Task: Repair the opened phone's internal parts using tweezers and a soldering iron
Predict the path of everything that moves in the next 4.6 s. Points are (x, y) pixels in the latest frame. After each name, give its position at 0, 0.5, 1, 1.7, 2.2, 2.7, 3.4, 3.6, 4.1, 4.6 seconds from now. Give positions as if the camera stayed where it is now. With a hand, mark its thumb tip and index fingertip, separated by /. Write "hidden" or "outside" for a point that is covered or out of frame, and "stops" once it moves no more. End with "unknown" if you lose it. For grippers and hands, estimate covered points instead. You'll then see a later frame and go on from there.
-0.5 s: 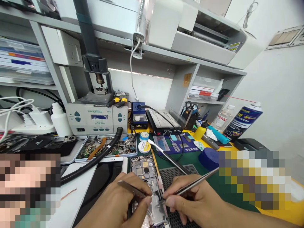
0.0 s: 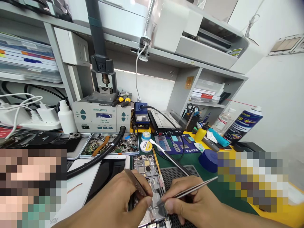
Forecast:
silver tweezers with holes: (188, 191) (190, 195) (196, 201) (195, 200) (202, 208) (188, 194) (189, 191) (189, 192) (188, 194) (189, 199)
right hand: (162, 211)/(160, 207) (166, 207)/(165, 213) (166, 213)/(162, 215) (167, 211)/(164, 215) outside/(160, 221) (164, 219)/(163, 216) (163, 219)/(161, 211) (162, 217)/(161, 210) (165, 220)/(163, 213) outside/(166, 222)

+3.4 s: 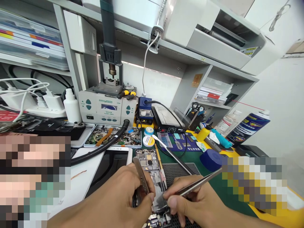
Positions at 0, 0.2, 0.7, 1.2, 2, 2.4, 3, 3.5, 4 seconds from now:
dark metal tweezers: (142, 177) (142, 178) (143, 180) (144, 184) (145, 190) (146, 190) (147, 193) stops
silver tweezers with holes: (191, 187) (192, 188) (190, 190) (191, 195) stops
right hand: (165, 211)/(162, 203) (164, 209)/(162, 203) (166, 212)/(164, 206) (169, 221)/(167, 214) (168, 217)/(168, 214) stops

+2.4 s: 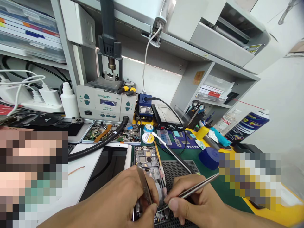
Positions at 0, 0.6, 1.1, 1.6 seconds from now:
left hand: (166, 210)/(159, 205) (146, 207)/(154, 212) (147, 209)/(155, 216) (151, 209)/(155, 217)

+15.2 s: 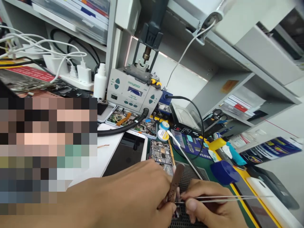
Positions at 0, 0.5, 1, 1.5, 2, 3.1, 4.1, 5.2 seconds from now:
dark metal tweezers: hidden (159, 181) (157, 181) (154, 182) (153, 186) hidden (152, 185) (158, 186)
silver tweezers with holes: (221, 199) (208, 203) (208, 202) (214, 190) (208, 196) (203, 183) (205, 181) (211, 179)
right hand: (184, 199)/(179, 204) (183, 217)/(181, 216) outside/(172, 208) (186, 211)/(187, 207) (182, 208)/(186, 217) (177, 201)/(184, 203) (183, 204)/(187, 195) (187, 204)/(190, 196)

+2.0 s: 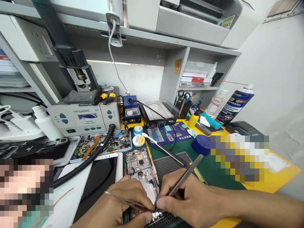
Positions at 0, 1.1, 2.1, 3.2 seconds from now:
silver tweezers with holes: (181, 182) (177, 171) (175, 170) (177, 167)
right hand: (157, 208)/(165, 213) (154, 203)/(164, 198) (154, 206)/(163, 192) (152, 207)/(164, 192)

